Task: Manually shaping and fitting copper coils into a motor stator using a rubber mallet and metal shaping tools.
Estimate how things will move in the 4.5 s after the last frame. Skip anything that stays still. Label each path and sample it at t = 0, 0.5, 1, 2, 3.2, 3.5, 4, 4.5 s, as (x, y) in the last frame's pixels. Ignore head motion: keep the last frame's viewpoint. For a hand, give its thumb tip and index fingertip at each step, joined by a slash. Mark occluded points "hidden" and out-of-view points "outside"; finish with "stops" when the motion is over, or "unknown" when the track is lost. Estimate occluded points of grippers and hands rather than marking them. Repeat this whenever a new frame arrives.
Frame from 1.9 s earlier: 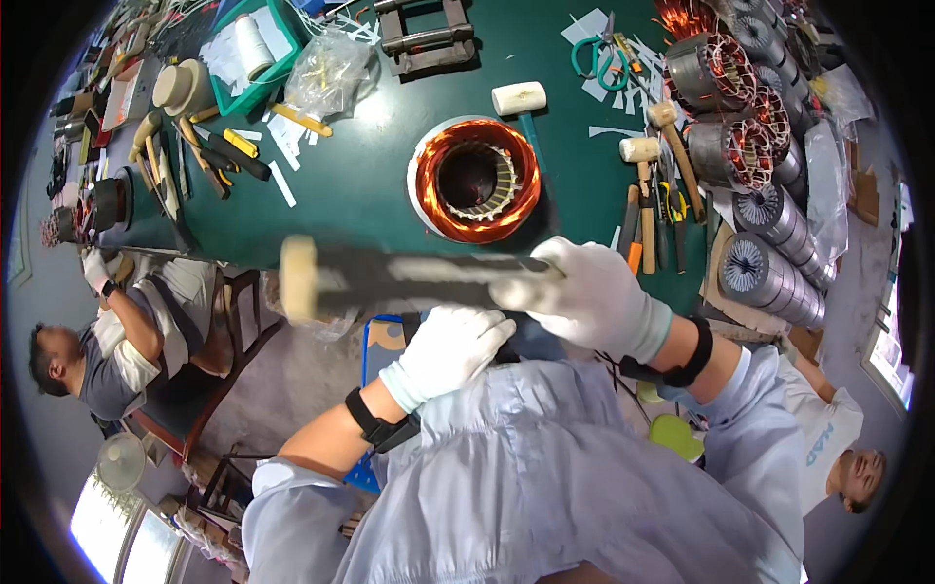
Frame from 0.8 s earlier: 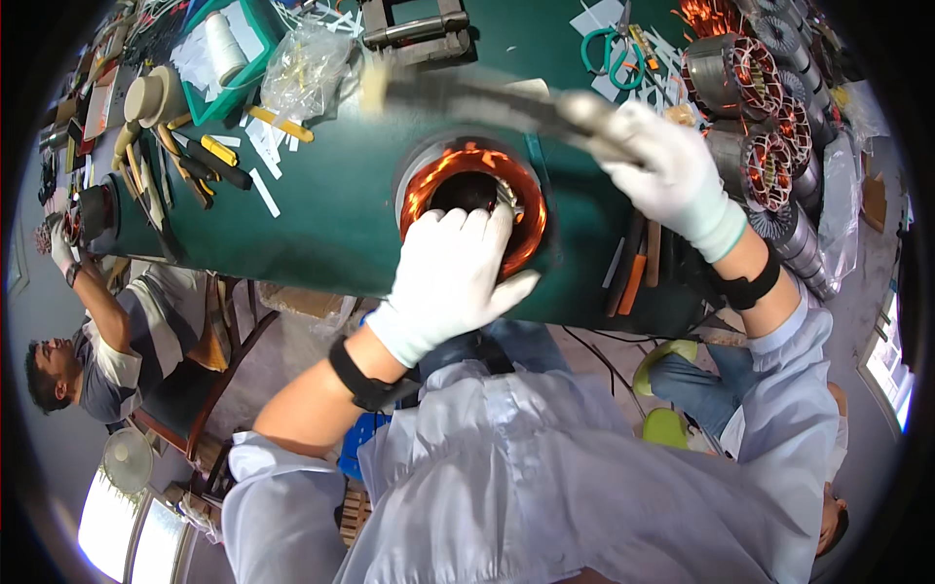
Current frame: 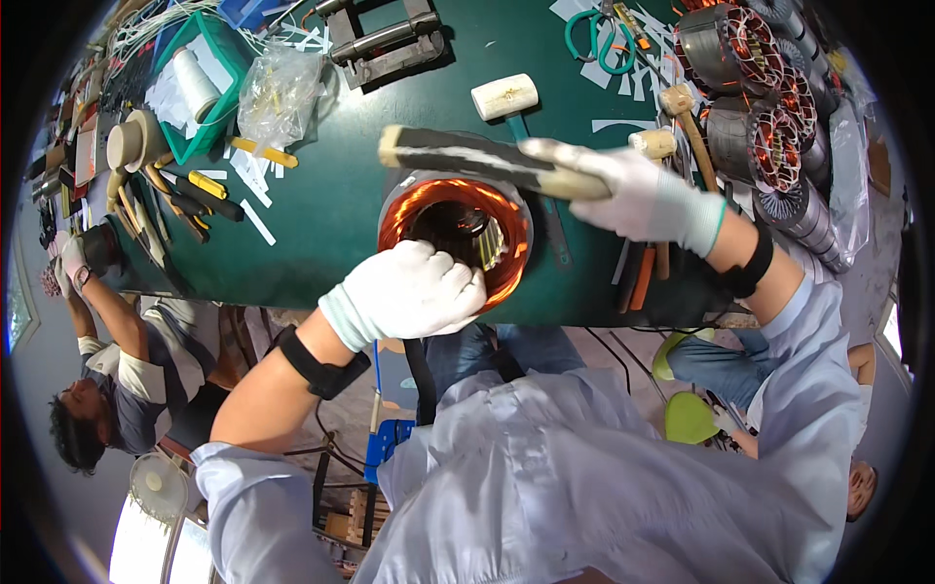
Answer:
wooden beating stick with black wrap: (504, 165) (538, 47) (533, 200) (530, 169) (540, 205) (540, 199) (433, 357) (548, 166)
left hand: (469, 310)/(472, 271) (497, 285)/(482, 240) (478, 306)/(472, 254) (465, 303)/(464, 250) (482, 287)/(477, 248) (465, 294)/(468, 256) (498, 407)/(517, 388) (518, 263)/(499, 227)
right hand: (580, 183)/(547, 119) (603, 125)/(582, 78) (581, 243)/(581, 173) (589, 221)/(572, 165) (583, 251)/(591, 180) (590, 241)/(600, 180) (528, 355)/(511, 341) (600, 220)/(586, 169)

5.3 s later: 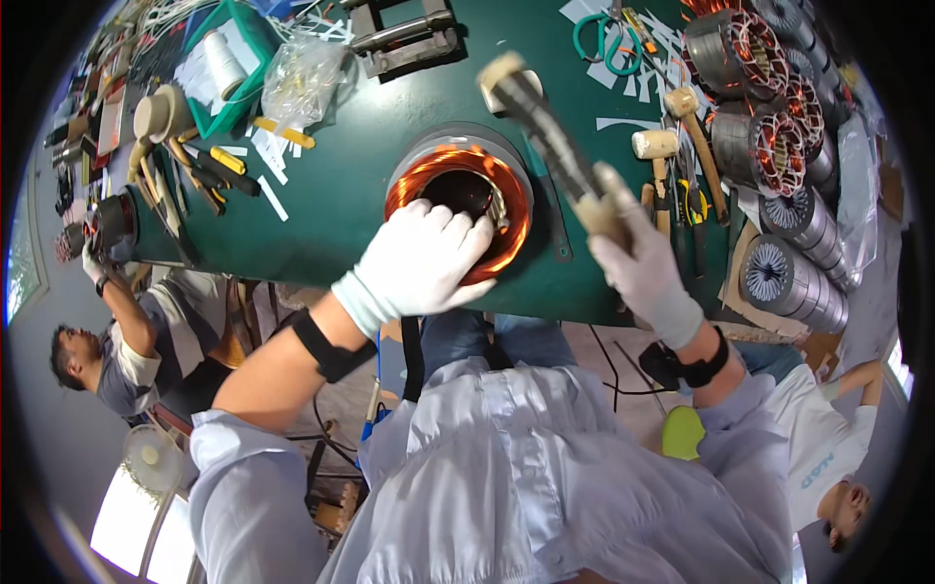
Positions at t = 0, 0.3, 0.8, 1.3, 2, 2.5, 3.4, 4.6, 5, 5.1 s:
wooden beating stick with black wrap: (570, 164) (457, 232) (506, 213) (573, 77) (610, 42) (503, 84) (531, 194) (590, 220) (537, 223) (598, 180)
motor stator with copper coils: (459, 201) (453, 206) (453, 206) (449, 209) (449, 204) (444, 203) (443, 215) (460, 201) (449, 195) (446, 194)
left hand: (476, 285)/(476, 236) (530, 383)/(549, 356) (509, 334)/(501, 308) (508, 256)/(486, 210) (451, 270)/(464, 238) (417, 258)/(440, 241) (439, 285)/(458, 247) (491, 263)/(487, 226) (459, 267)/(472, 229) (473, 259)/(479, 220)
right hand: (596, 246)/(602, 175) (535, 277)/(487, 239) (569, 250)/(525, 214) (606, 161)/(594, 98) (601, 100)/(584, 52) (570, 98)/(524, 53) (574, 241)/(567, 170) (570, 275)/(617, 233) (556, 265)/(577, 215) (577, 248)/(601, 184)

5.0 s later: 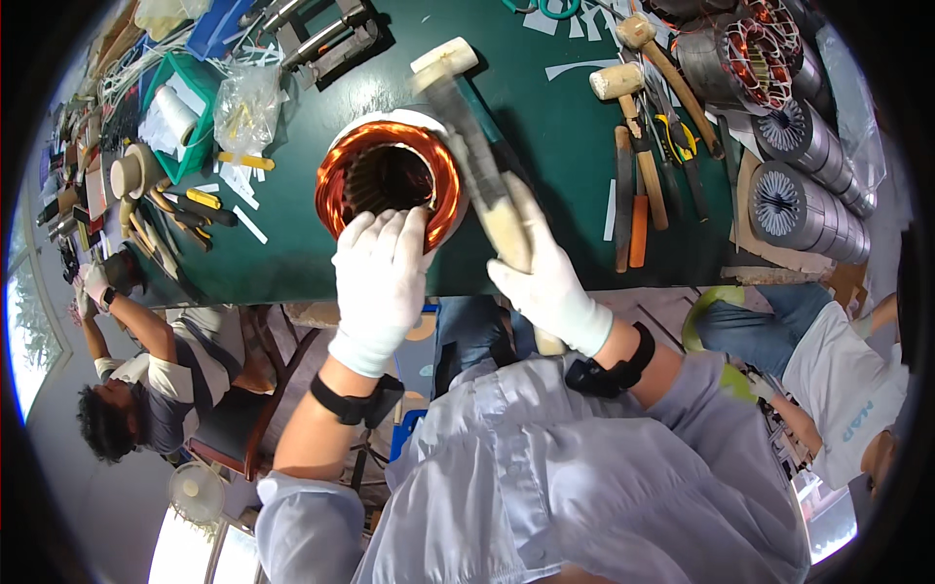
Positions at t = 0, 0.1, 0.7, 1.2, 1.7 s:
wooden beating stick with black wrap: (488, 190) (551, 130) (460, 137) (629, 88) (473, 202)
left hand: (421, 253)/(420, 211) (434, 242)/(426, 201) (391, 264)/(397, 221) (400, 255)/(403, 208) (438, 240)/(416, 196)
right hand: (524, 232)/(525, 171) (541, 208)/(558, 135) (525, 190)/(478, 121) (601, 139)/(612, 99) (500, 258)/(527, 180)

